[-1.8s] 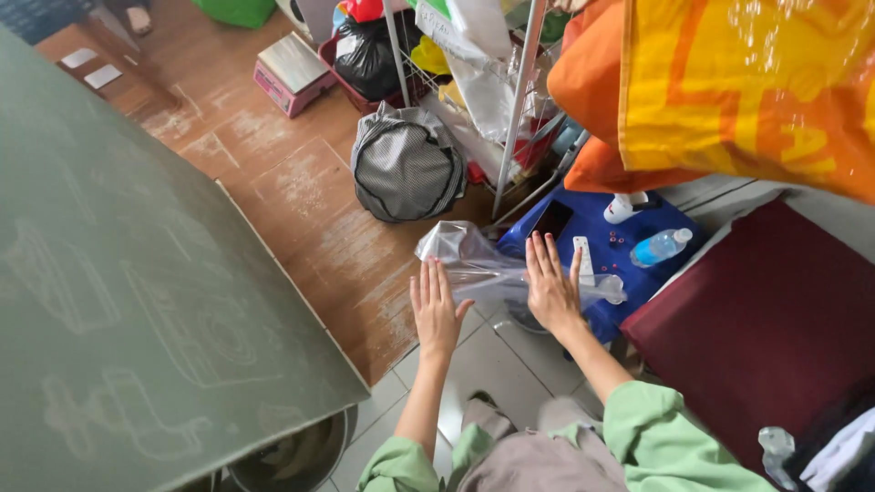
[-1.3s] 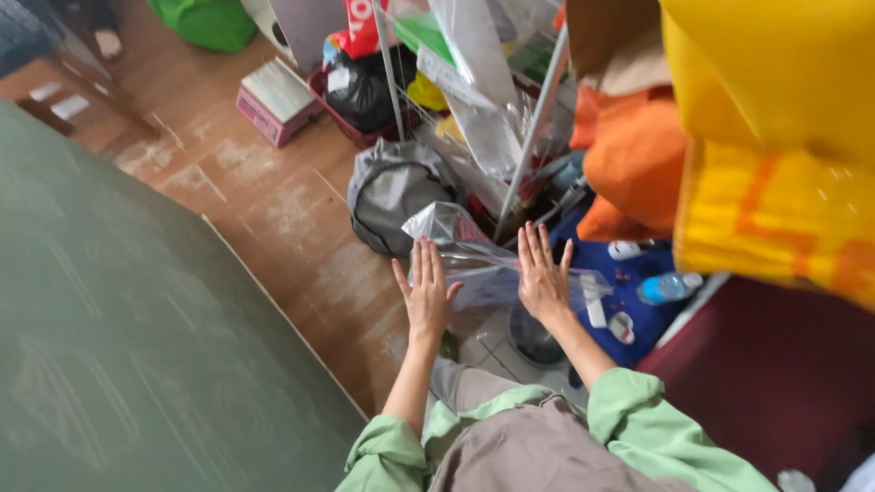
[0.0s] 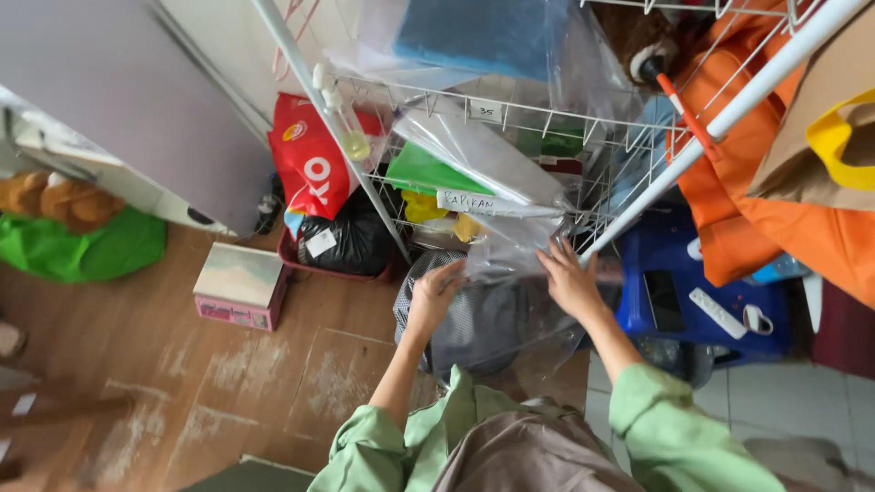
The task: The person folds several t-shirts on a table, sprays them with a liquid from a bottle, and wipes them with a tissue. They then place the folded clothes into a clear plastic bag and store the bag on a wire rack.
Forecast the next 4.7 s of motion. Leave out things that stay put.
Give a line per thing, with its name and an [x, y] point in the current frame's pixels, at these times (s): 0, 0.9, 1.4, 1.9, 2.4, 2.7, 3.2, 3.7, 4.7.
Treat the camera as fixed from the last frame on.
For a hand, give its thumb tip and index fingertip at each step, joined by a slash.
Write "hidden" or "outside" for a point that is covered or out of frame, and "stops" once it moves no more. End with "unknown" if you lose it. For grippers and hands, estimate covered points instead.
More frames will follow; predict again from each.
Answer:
clear plastic bag: [503, 298] [448, 254] [440, 259] [442, 266] [405, 211] [388, 162] [418, 167] [405, 126] [406, 157]
clear plastic bag: [479, 153] [436, 145] [463, 147] [440, 141] [488, 113] [645, 207] [595, 258] [496, 98] [449, 101]
left hand: [462, 279]/[462, 262] [416, 223]/[421, 205] [427, 225]/[428, 204] [420, 187]/[409, 188] [437, 143]/[446, 141] [452, 112]/[458, 107] [462, 98]/[463, 89] [443, 145]/[477, 111] [460, 164]/[481, 143]
right hand: [551, 272]/[540, 245] [476, 192]/[464, 176] [470, 195]/[470, 180] [541, 199]/[543, 193] [618, 226]/[627, 218] [782, 283]/[768, 282] [751, 289]/[765, 267] [620, 213]/[613, 196] [443, 203]/[470, 153]

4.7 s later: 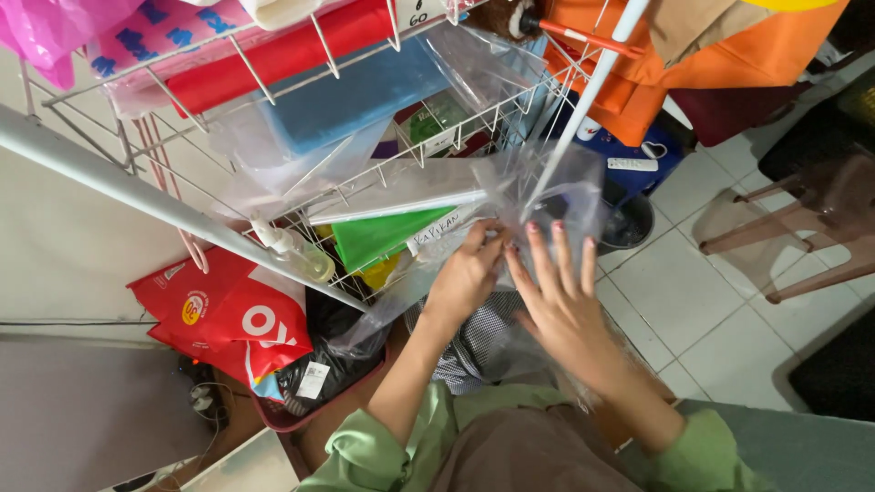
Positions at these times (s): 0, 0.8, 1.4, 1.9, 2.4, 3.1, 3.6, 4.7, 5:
clear plastic bag: [437, 294] [418, 313] [425, 320] [449, 321] [471, 276] [462, 325] [441, 326] [403, 274] [401, 275]
clear plastic bag: [554, 239] [515, 304] [532, 331] [511, 319] [545, 305] [522, 338] [527, 345] [448, 261] [453, 256]
left hand: [494, 261]/[508, 230] [497, 259]/[505, 211] [477, 243]/[490, 196] [491, 261]/[497, 233] [541, 343]/[526, 210] [519, 272]/[530, 257] [459, 230]/[476, 222] [374, 146]/[376, 135] [347, 152]/[349, 140]
right hand: [513, 310]/[515, 249] [506, 260]/[511, 219] [525, 297]/[513, 292] [523, 280]/[519, 271] [543, 255]/[548, 249] [537, 320]/[546, 267] [578, 319]/[569, 308] [533, 270]/[531, 250] [550, 256]/[545, 248]

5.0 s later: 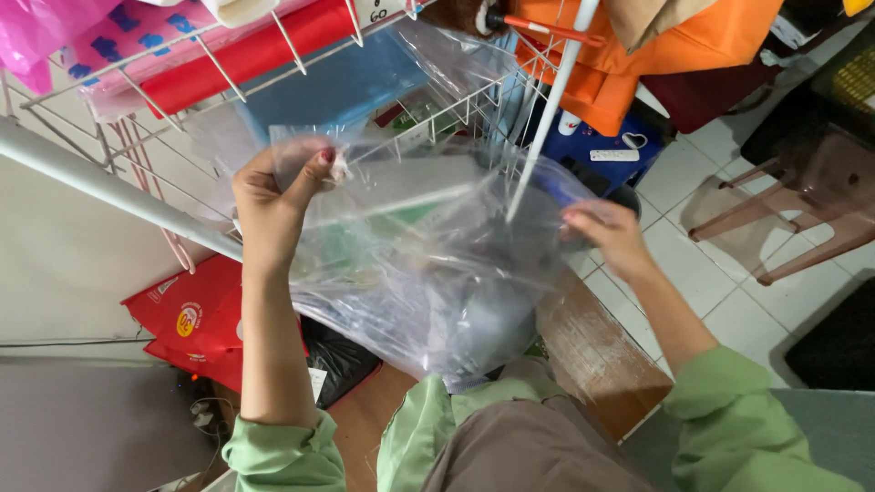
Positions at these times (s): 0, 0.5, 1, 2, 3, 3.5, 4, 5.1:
clear plastic bag: [410, 267] [455, 256] [481, 235] [495, 234] [413, 359] [371, 390] [328, 421] [387, 292]
clear plastic bag: [458, 239] [501, 227] [529, 213] [545, 207] [608, 392] [466, 204] [322, 292] hidden
left hand: [326, 157]/[326, 146] [313, 175]/[326, 165] [353, 186]/[360, 164] [366, 180]/[364, 175] [365, 430]/[369, 426] [332, 483]/[330, 434] outside/[293, 454] [297, 361]/[314, 248]
right hand: [567, 223]/[561, 216] [656, 138]/[649, 145] [721, 118]/[704, 129] [753, 112]/[732, 122] [622, 407]/[621, 408] [402, 261]/[392, 263] [349, 332]/[351, 327] [581, 377]/[546, 346]

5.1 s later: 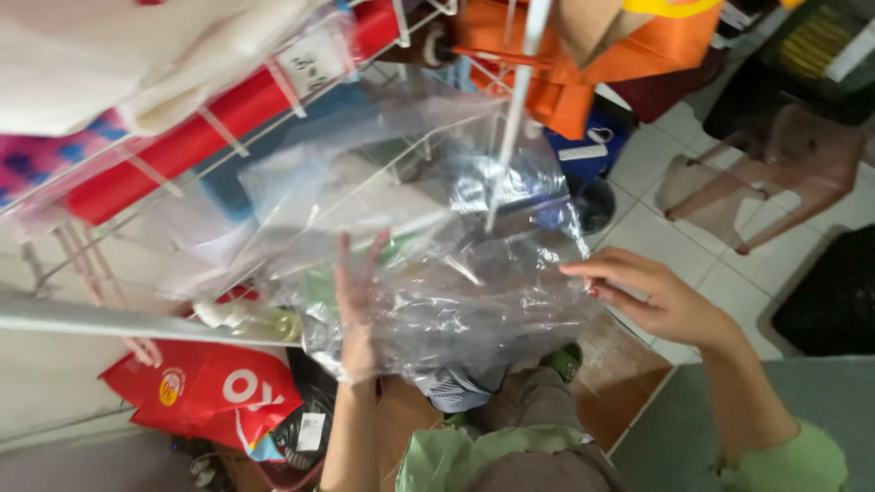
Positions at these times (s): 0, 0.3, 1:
clear plastic bag: [431, 253] [561, 246] [758, 244]
left hand: [367, 315]/[349, 232] [460, 264]/[404, 208] [714, 207]/[706, 187]
right hand: [594, 297]/[566, 275] [714, 294]/[698, 274] outside

